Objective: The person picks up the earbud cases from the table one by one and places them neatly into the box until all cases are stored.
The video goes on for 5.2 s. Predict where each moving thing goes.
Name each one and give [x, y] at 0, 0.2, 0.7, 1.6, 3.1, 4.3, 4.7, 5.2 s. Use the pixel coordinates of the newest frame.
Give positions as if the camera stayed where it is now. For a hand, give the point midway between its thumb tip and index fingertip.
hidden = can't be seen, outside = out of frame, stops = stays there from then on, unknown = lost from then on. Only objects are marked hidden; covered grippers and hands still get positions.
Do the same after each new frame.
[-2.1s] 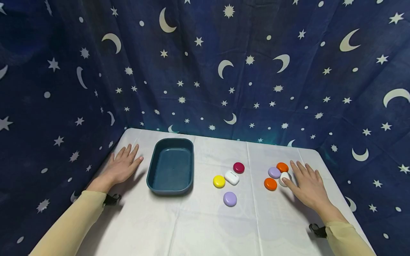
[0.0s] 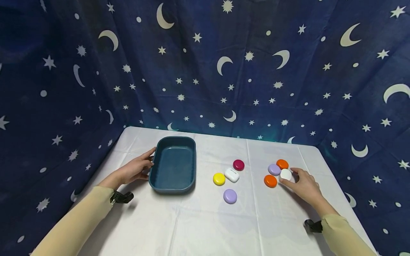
dark teal box: [174, 164] [176, 165] [185, 168] stops
white oval earbud case: [286, 176] [286, 176] [289, 175] [291, 173] [267, 155] [187, 158] [181, 161] [180, 165]
left hand: [155, 156] [158, 156] [166, 157] stops
right hand: [289, 176] [288, 177] [292, 176] [294, 175] [268, 158] [190, 161] [183, 165] [181, 166]

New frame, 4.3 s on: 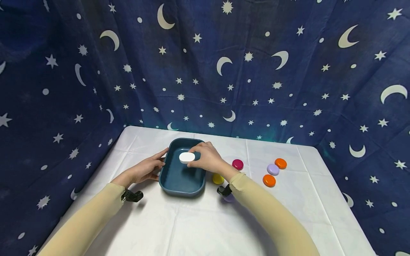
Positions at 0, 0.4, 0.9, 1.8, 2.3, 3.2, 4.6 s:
white oval earbud case: [187, 157] [181, 161] [179, 164] stops
right hand: [189, 161] [182, 164] [180, 165] [216, 148] [261, 147] [286, 163] [285, 157]

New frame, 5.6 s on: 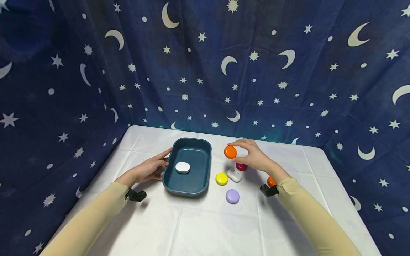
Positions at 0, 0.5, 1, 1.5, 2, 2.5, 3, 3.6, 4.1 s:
orange round earbud case: [230, 152] [204, 159] [197, 163] [198, 171] stops
right hand: [232, 153] [206, 160] [198, 164] [200, 162] [218, 155] [248, 152] [273, 156] [284, 165] [282, 170]

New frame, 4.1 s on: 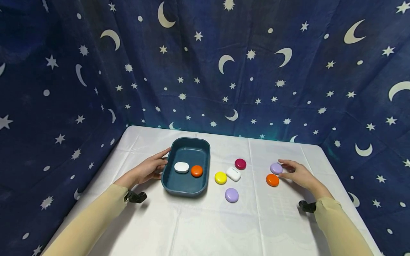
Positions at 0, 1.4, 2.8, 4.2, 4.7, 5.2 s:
lavender round earbud case: [276, 169] [276, 166] [213, 156] [198, 157] stops
right hand: [280, 168] [278, 167] [215, 157] [199, 158] [205, 151] [220, 146]

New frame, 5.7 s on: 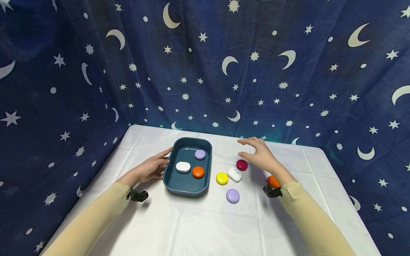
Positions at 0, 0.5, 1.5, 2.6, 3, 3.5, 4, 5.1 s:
orange round earbud case: [273, 182] [273, 182] [273, 182] [273, 181] [264, 173] [249, 165] [231, 158] [202, 155]
right hand: [240, 148] [255, 155] [273, 178] [272, 182] [264, 174] [250, 166] [231, 160] [201, 158]

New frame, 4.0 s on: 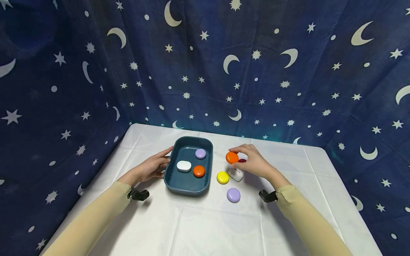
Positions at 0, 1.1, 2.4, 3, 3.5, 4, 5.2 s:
orange round earbud case: [232, 158] [203, 155] [202, 163] stops
right hand: [232, 159] [202, 157] [218, 148] [235, 153] [243, 158] [244, 163] [244, 165]

